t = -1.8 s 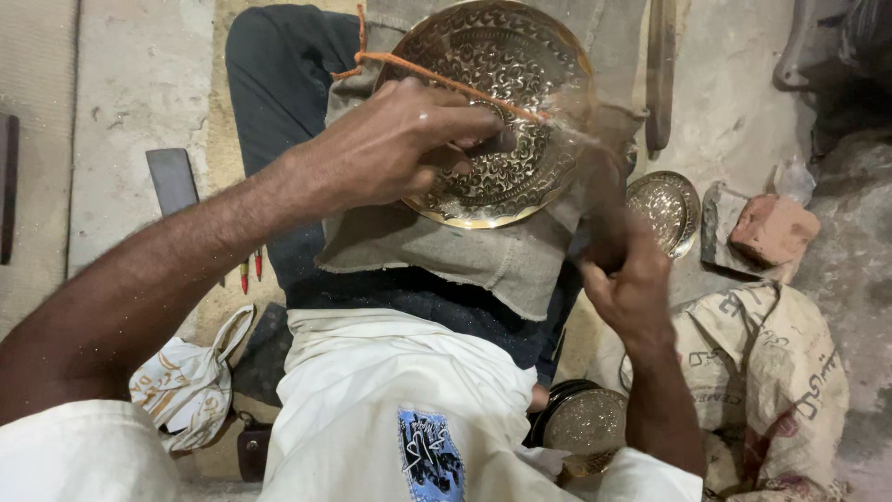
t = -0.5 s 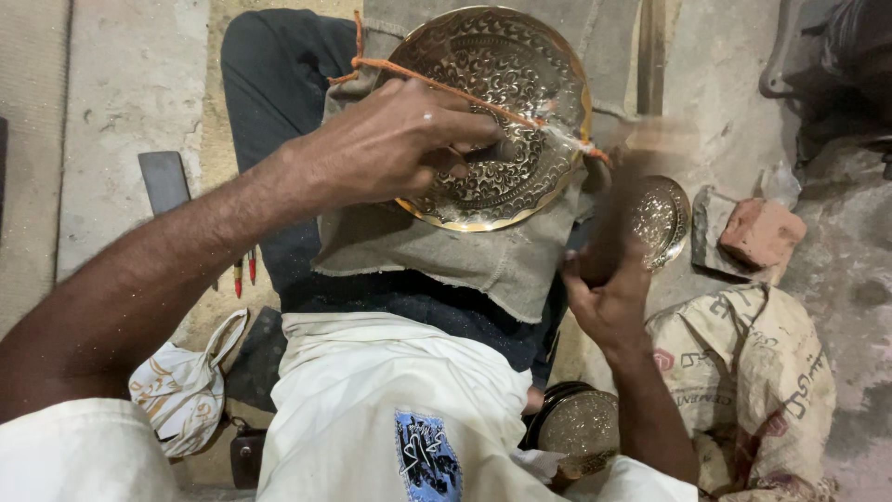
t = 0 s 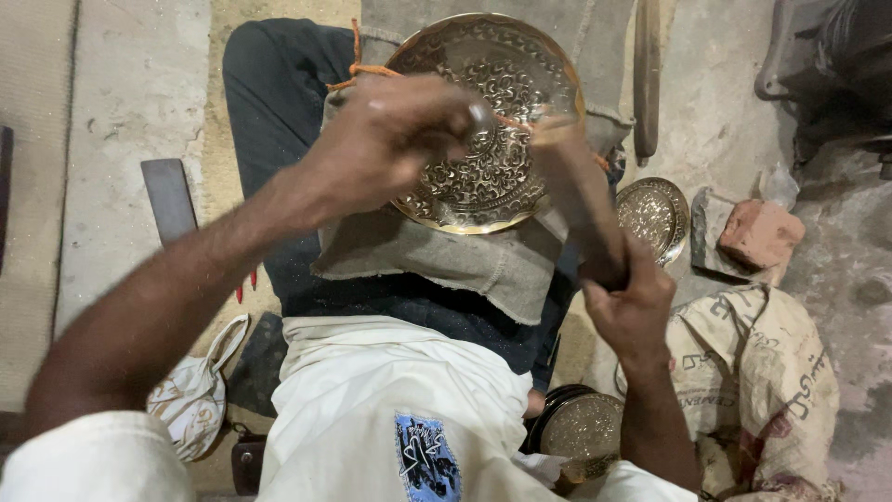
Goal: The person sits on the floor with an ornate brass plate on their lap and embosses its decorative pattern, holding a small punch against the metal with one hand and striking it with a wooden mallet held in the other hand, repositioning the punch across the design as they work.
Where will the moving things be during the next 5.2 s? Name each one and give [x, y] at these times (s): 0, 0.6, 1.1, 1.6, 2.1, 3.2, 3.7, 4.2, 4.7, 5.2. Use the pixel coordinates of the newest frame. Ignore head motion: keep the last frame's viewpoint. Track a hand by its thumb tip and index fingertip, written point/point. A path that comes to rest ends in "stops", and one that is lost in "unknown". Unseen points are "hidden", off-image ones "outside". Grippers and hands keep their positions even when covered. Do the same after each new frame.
wooden mallet: [580, 198] [565, 144] [550, 148] [554, 140] [697, 131] [567, 97] [491, 96] [523, 69] [565, 79] [570, 84]
small metal punch: [471, 120] [462, 118] [466, 121] [471, 124] [476, 127] [458, 116] stops
left hand: [450, 127]/[484, 119] [443, 140]/[477, 106] [440, 140]/[470, 113] [432, 145]/[465, 122] [453, 146]/[469, 123] [439, 133]/[467, 91] [426, 143]/[457, 123] [425, 129]/[453, 107] [442, 131]/[456, 100] [437, 129]/[455, 103]
right hand: [590, 265]/[616, 228] [618, 220]/[621, 166] [628, 206]/[623, 169] [618, 213]/[617, 172] [609, 200]/[637, 176] [617, 176]/[621, 134] [579, 136]/[587, 99] [578, 153]/[594, 76] [601, 158]/[610, 65] [618, 156]/[594, 103]

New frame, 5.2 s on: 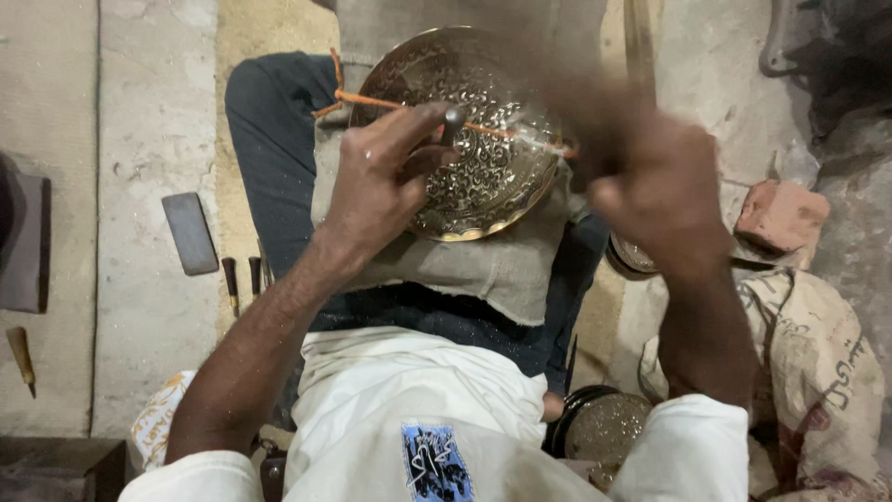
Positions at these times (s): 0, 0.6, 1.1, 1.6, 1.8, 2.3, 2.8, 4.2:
wooden mallet: [564, 84] [503, 89] [510, 103] [511, 120] [503, 131] [623, 158] [713, 104] [562, 137]
left hand: [437, 142]/[452, 114] [418, 146]/[457, 112] [435, 149]/[460, 124] [442, 157]/[456, 135] [434, 154]/[452, 139] [444, 162]/[458, 131] [445, 161]/[459, 133] [446, 154]/[463, 137]
right hand: [621, 149]/[590, 100] [586, 145]/[589, 91] [604, 166]/[595, 109] [616, 180]/[595, 127] [607, 182]/[584, 133] [627, 194]/[611, 137] [622, 167]/[647, 129] [641, 189]/[631, 163]

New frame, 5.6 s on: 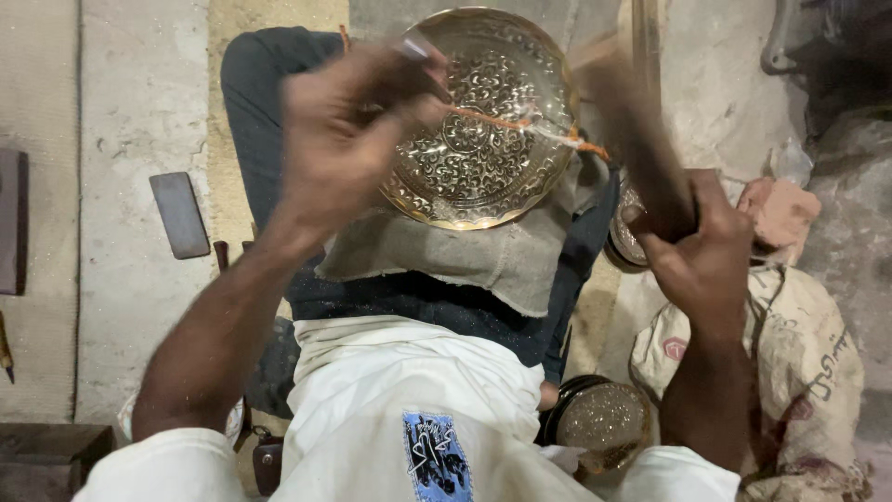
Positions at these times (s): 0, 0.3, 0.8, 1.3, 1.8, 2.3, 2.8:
wooden mallet: [641, 139] [670, 118] [565, 99] [556, 88] [608, 93] [539, 103] [631, 133]
small metal punch: [415, 64] [461, 126] [482, 128] [486, 126] [494, 128] [488, 136] [494, 126]
left hand: [429, 96]/[435, 71] [462, 145]/[475, 124] [463, 148]/[491, 121] [459, 151]/[490, 117] [464, 153]/[495, 120] [472, 154]/[497, 124] [475, 145]/[505, 117]
right hand: [640, 222]/[662, 192] [621, 216]/[683, 166] [626, 177]/[640, 122] [618, 171]/[598, 129] [622, 168]/[624, 124] [619, 136]/[621, 102] [617, 169]/[606, 165]

